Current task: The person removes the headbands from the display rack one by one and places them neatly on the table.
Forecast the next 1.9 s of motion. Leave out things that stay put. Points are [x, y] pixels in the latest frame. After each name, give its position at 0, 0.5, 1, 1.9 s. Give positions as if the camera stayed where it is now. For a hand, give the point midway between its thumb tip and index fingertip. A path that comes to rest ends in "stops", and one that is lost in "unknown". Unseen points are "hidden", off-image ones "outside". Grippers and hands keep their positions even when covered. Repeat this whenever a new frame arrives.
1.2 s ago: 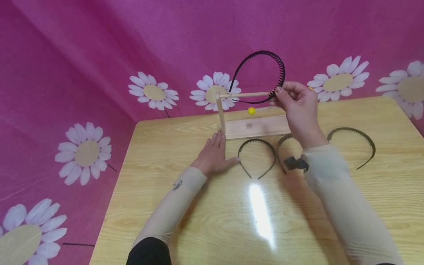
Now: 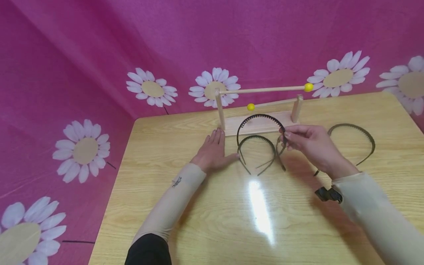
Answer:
black toothed headband: [261, 141] [262, 170] [262, 190] [263, 201]
right hand: [280, 133] [280, 154] [276, 171] [276, 184]

